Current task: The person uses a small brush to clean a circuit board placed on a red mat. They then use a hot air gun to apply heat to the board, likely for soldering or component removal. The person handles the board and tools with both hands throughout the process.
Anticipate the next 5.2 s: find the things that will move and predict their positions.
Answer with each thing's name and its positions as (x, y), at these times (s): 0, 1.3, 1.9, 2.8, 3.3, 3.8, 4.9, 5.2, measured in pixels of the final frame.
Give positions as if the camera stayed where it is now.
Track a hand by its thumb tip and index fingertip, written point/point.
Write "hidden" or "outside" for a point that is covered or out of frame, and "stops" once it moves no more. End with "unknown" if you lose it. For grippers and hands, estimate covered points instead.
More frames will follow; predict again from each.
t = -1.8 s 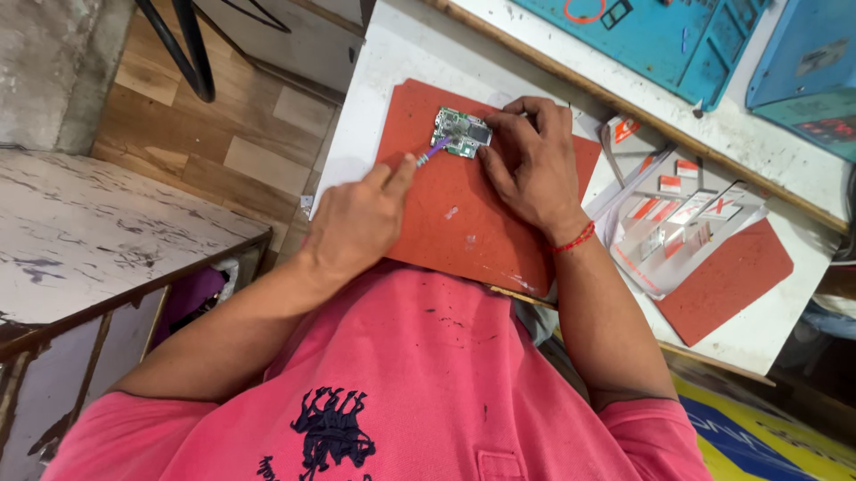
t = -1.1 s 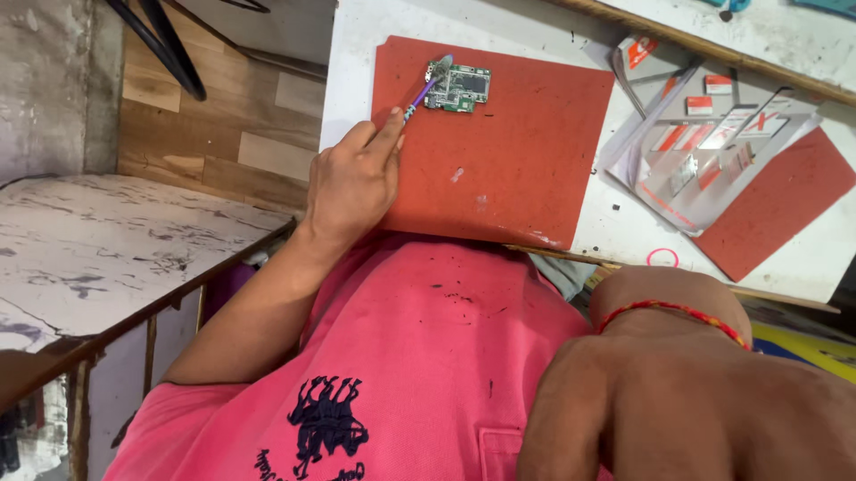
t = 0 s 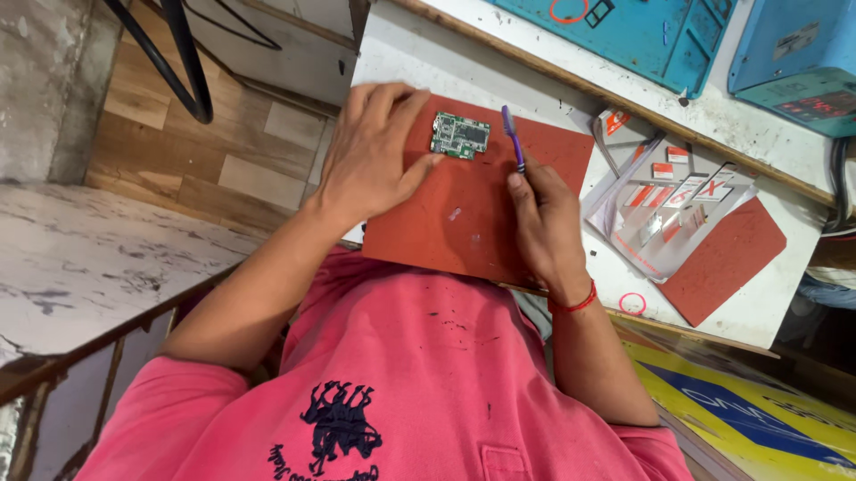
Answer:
purple toothbrush: (516, 147) (476, 157) (490, 145) (481, 137) (489, 132) (467, 147) (494, 136) (470, 140)
left hand: (437, 158)/(425, 106) (451, 158)/(434, 117) (452, 166)/(430, 123) (457, 164)/(434, 119) (463, 165)/(437, 115) (459, 167)/(442, 116) stops
right hand: (516, 180)/(518, 151) (505, 213)/(486, 163) (514, 194)/(499, 146) (510, 180)/(490, 137) (522, 174)/(501, 130) (507, 188)/(474, 148) (517, 190)/(501, 139) (501, 188)/(483, 140)

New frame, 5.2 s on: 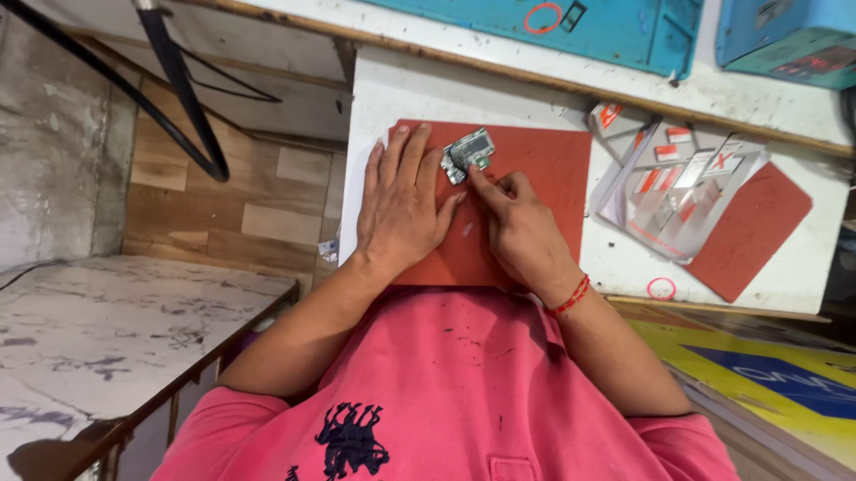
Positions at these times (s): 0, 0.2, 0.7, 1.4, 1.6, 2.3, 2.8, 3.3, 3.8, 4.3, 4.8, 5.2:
purple toothbrush: (465, 164) (483, 140) (494, 157) (482, 171) (483, 151) (468, 140) (445, 173) (452, 160) (494, 149) (482, 142) (486, 142) (459, 163)
left hand: (457, 197)/(436, 149) (455, 201)/(436, 150) (457, 197)/(436, 151) (454, 193)/(433, 150) (457, 195)/(434, 153) (448, 189)/(430, 152) (441, 189)/(422, 147) (446, 183)/(424, 129) (456, 191)/(435, 149) (449, 186)/(434, 146) stops
right hand: (502, 205)/(477, 163) (503, 179)/(488, 143) (519, 197)/(499, 158) (504, 204)/(490, 166) (507, 193)/(488, 157) (517, 168)/(478, 137) (493, 182)/(450, 169) (498, 200)/(462, 159) (526, 192)/(499, 148) (504, 192)/(486, 144) (509, 188)/(492, 141) (487, 202)/(464, 164)

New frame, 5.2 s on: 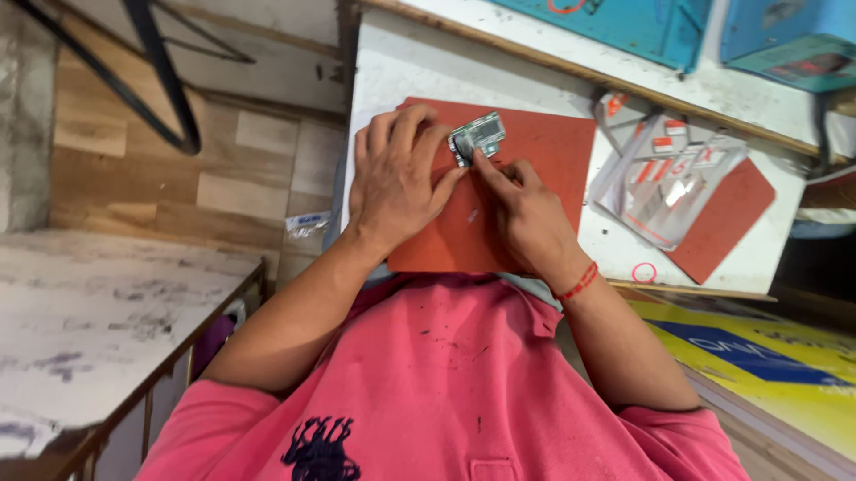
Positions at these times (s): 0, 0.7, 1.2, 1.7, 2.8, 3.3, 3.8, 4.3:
purple toothbrush: (469, 151) (505, 129) (488, 137) (494, 126) (476, 154) (495, 144) (500, 130) (481, 122)
right hand: (495, 193)/(475, 152) (538, 172)/(517, 127) (517, 185)/(493, 141) (525, 173)/(504, 127) (504, 198)/(483, 154) (519, 188)/(502, 146) (528, 168)/(511, 126) (525, 164)/(491, 119)

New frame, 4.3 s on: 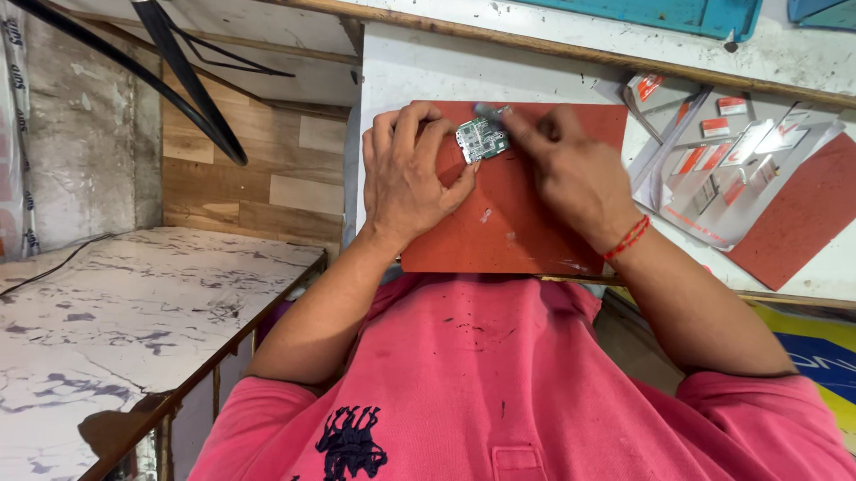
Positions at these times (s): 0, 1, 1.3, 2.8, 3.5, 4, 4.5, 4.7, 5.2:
purple toothbrush: (495, 116) (486, 162) (487, 157) (504, 135) (497, 119) (489, 134) (474, 154) (492, 142) (506, 124)
right hand: (546, 156)/(506, 111) (519, 199)/(491, 155) (523, 193)/(496, 151) (533, 184)/(510, 138) (527, 165)/(503, 126) (524, 183)/(495, 136) (527, 189)/(480, 149) (542, 177)/(498, 139) (544, 173)/(515, 126)

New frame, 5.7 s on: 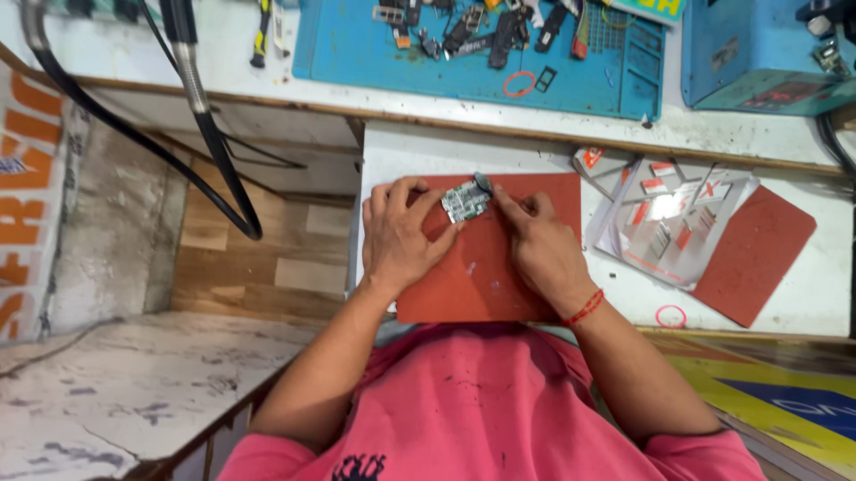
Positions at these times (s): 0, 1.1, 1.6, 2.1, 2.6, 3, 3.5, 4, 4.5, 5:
purple toothbrush: (490, 188) (485, 184) (474, 196) (462, 208) (464, 202) (477, 185) (483, 185) (453, 189) (467, 219) (466, 213)
right hand: (517, 226)/(497, 187) (508, 223)/(494, 185) (513, 227)/(477, 193) (507, 235)/(466, 205) (502, 237)/(468, 201) (507, 221)/(485, 184) (518, 224)/(491, 183) (491, 233)/(466, 192) (492, 256)/(469, 216) (500, 254)/(473, 216)

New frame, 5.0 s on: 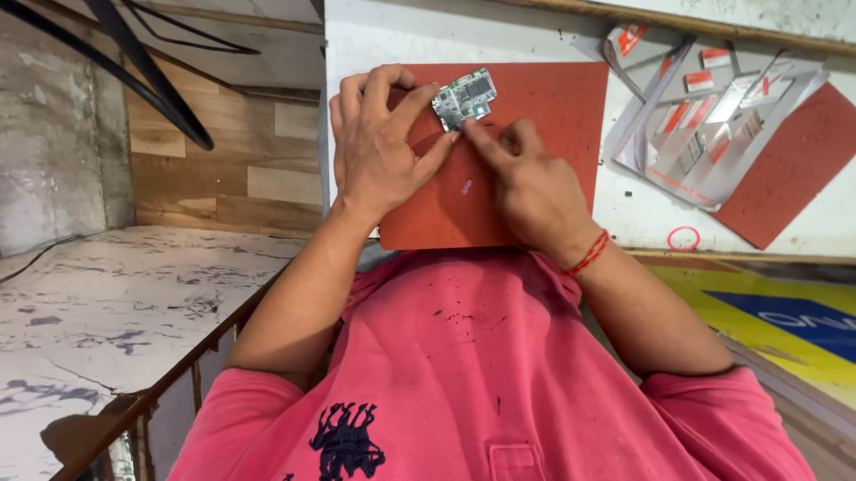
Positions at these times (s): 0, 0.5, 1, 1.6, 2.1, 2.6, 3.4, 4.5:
purple toothbrush: (463, 122) (459, 116) (479, 110) (486, 97) (484, 93) (496, 89) (480, 132) (499, 102)
right hand: (504, 171)/(471, 125) (500, 165)/(465, 117) (516, 162)/(490, 114) (531, 135)/(495, 94) (525, 127)/(488, 89) (536, 122)/(511, 83) (516, 174)/(486, 124) (566, 106)/(504, 82)

